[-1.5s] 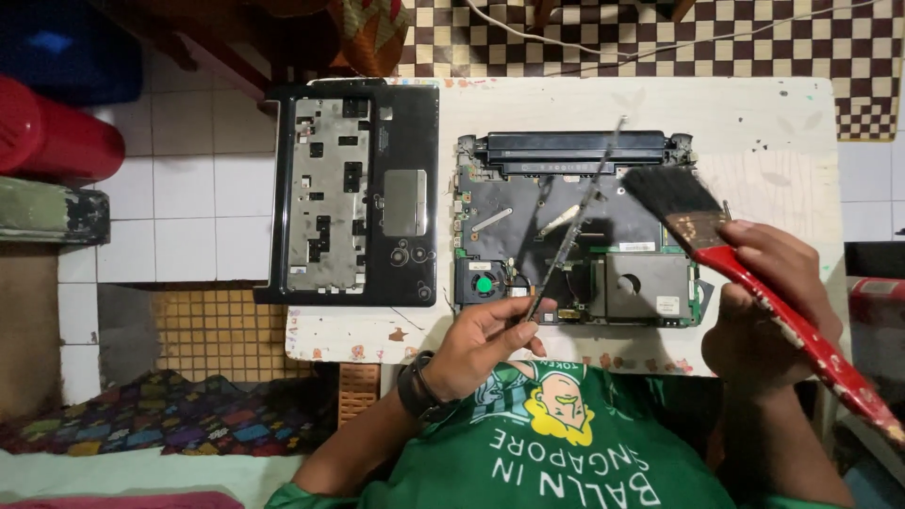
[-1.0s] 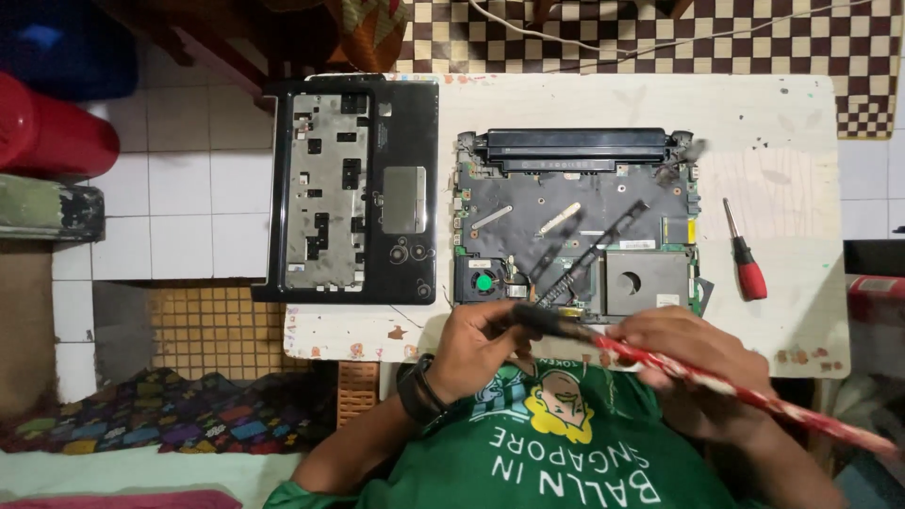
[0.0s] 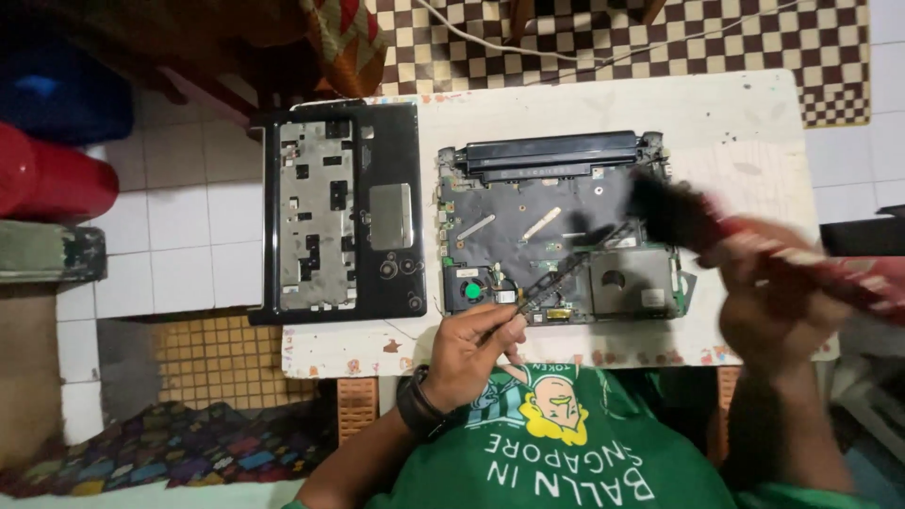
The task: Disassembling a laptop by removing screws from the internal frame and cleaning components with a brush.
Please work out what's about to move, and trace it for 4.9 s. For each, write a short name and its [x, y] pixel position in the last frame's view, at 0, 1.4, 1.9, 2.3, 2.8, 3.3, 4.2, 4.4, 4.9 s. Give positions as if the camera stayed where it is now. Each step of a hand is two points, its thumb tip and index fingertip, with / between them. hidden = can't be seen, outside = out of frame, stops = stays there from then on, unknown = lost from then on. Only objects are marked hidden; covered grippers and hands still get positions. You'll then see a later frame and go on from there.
red-handled paintbrush: [756, 252] [664, 297] [648, 300] [691, 301] [680, 315] [697, 280] [668, 313] [739, 252] [728, 254]
long thin black laptop trim strip: [577, 259] [568, 233] [568, 223] [570, 223] [569, 224] [569, 228] [581, 227] stops
left hand: [518, 324]/[531, 319] [499, 311]/[511, 291] [502, 318]/[513, 290] [497, 313]/[507, 287] stops
right hand: [724, 244]/[712, 236] [636, 303]/[633, 279] [622, 308]/[618, 284] [668, 306]/[657, 282] [651, 309]/[640, 294] [683, 284]/[673, 264] [647, 308]/[633, 299] [706, 242]/[698, 244] [696, 252]/[692, 235]

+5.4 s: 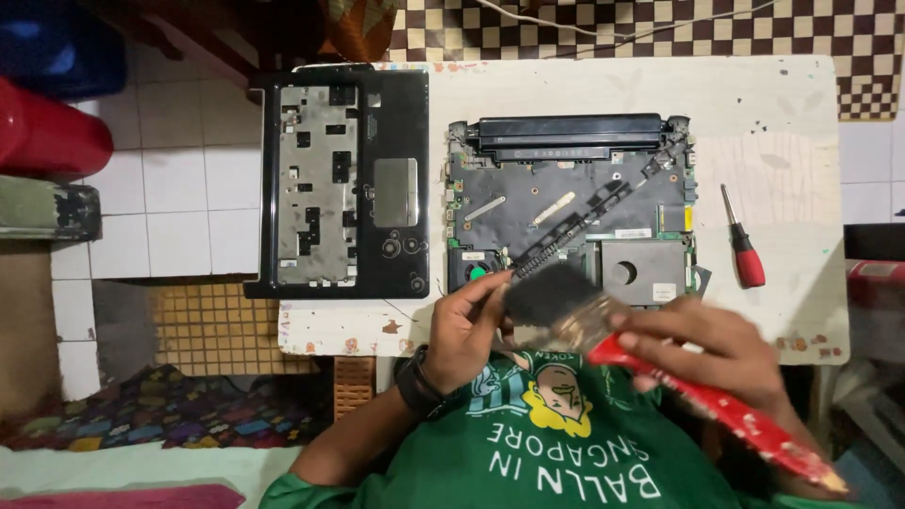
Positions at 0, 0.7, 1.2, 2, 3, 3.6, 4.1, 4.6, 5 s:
red-handled paintbrush: [658, 368] [658, 340] [736, 248] [754, 245] [670, 307] [698, 298] [640, 336] [712, 280] [725, 271]
long thin black laptop trim strip: [594, 215] [596, 213] [601, 224] [596, 217] [588, 210] [584, 212] [566, 210] [578, 210] [591, 211]
right hand: [625, 376]/[633, 338] [641, 339]/[636, 307] [711, 244]/[715, 223] [731, 242]/[730, 223] [663, 298]/[653, 275] [669, 297]/[663, 277] [629, 333]/[618, 314] [684, 287]/[677, 264] [691, 272]/[688, 257]

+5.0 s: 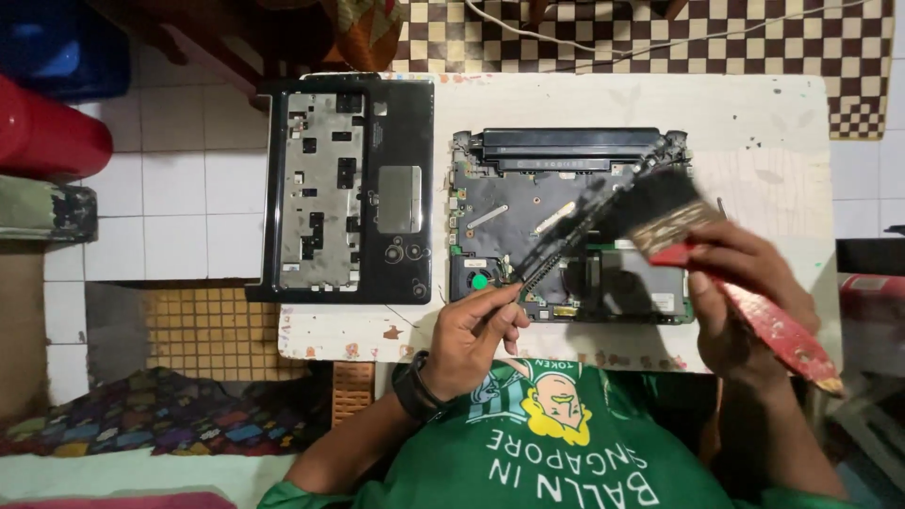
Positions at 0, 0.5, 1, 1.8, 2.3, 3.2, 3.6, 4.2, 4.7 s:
red-handled paintbrush: [721, 280] [727, 307] [649, 343] [709, 295] [792, 232] [781, 261] [785, 259] [684, 331] [681, 318]
long thin black laptop trim strip: [591, 219] [595, 215] [576, 216] [584, 218] [604, 227] [649, 262] [641, 256] [581, 222] [589, 212]
left hand: [510, 311]/[520, 282] [510, 310]/[521, 282] [506, 304]/[515, 277] [509, 306]/[519, 280] [507, 307]/[520, 284] [516, 317]/[529, 291] [503, 306]/[513, 287] [476, 293]/[483, 274] [490, 300]/[496, 281]
right hand: [688, 280]/[685, 265] [697, 308]/[689, 288] [645, 343]/[631, 329] [688, 296]/[675, 275] [776, 231]/[782, 210] [765, 249]/[756, 237] [779, 250]/[782, 235] [668, 315]/[662, 308] [655, 331]/[647, 313]

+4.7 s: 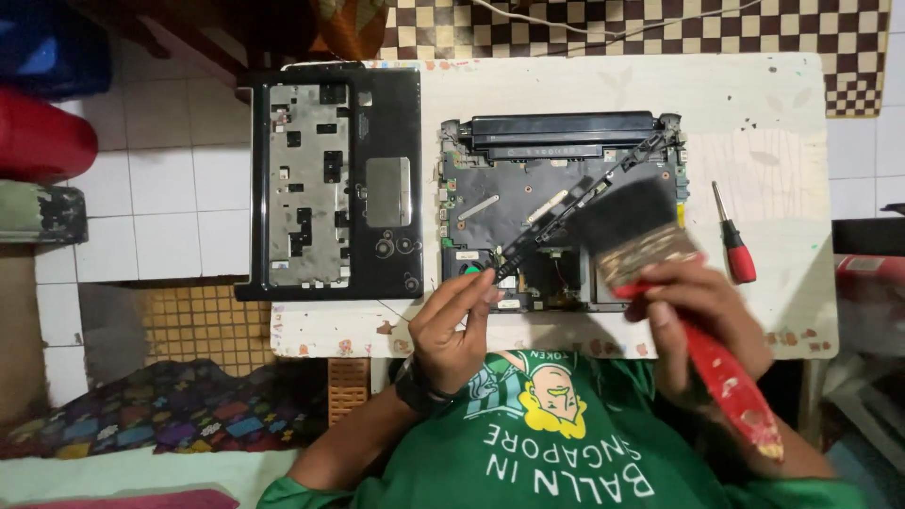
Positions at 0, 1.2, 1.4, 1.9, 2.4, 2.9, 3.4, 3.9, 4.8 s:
red-handled paintbrush: [679, 311] [682, 322] [764, 267] [739, 272] [774, 263] [679, 332] [718, 303] [691, 310] [690, 329]
long thin black laptop trim strip: [583, 205] [592, 210] [593, 226] [587, 224] [595, 221] [629, 278] [597, 232] [583, 210] [588, 202]
left hand: [485, 297]/[489, 278] [506, 306]/[510, 295] [506, 306]/[510, 293] [498, 302]/[502, 289] [497, 298]/[498, 282] [501, 299]/[511, 287] [482, 290]/[495, 279] [487, 297]/[500, 284] [510, 306]/[518, 292]
right hand: [652, 325]/[643, 307] [668, 319]/[655, 313] [738, 256]/[730, 239] [710, 264]/[699, 254] [744, 255]/[735, 249] [675, 345]/[658, 342] [705, 316]/[695, 309] [666, 327]/[655, 316] [670, 336]/[659, 327]

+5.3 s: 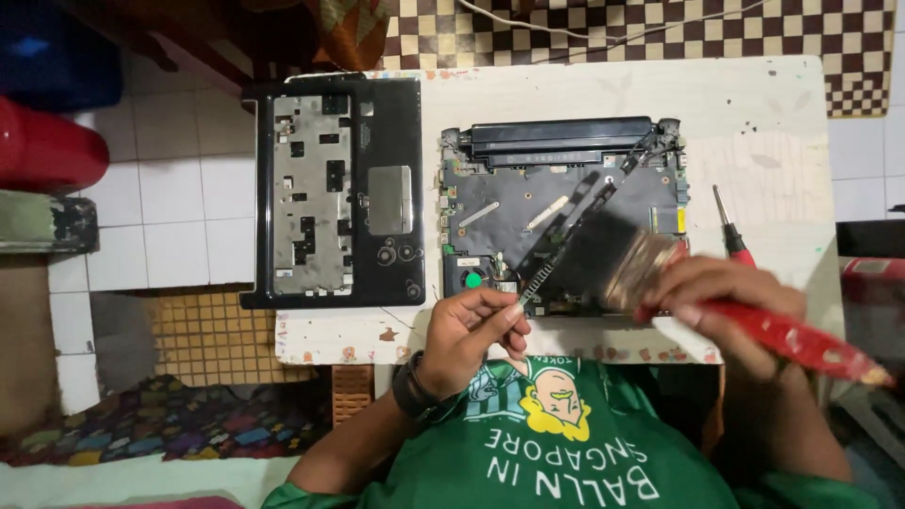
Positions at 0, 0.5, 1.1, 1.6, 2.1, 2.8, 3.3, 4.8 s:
red-handled paintbrush: [714, 304] [779, 250] [699, 323] [736, 292] [690, 331] [755, 256] [796, 255] [785, 230]
long thin black laptop trim strip: [591, 216] [594, 228] [617, 238] [586, 218] [587, 223] [593, 229] [608, 237] [559, 210]
left hand: [513, 313]/[522, 303] [513, 314]/[520, 306] [511, 313]/[520, 304] [501, 305]/[510, 295] [506, 307]/[514, 299] [513, 318]/[522, 308] [511, 315]/[520, 308] [468, 299]/[478, 288]
right hand: [691, 313]/[676, 309] [753, 262]/[742, 251] [678, 316]/[664, 314] [699, 309]/[689, 301] [665, 336]/[656, 337] [714, 265]/[713, 251] [753, 241]/[747, 235] [790, 247]/[781, 223]

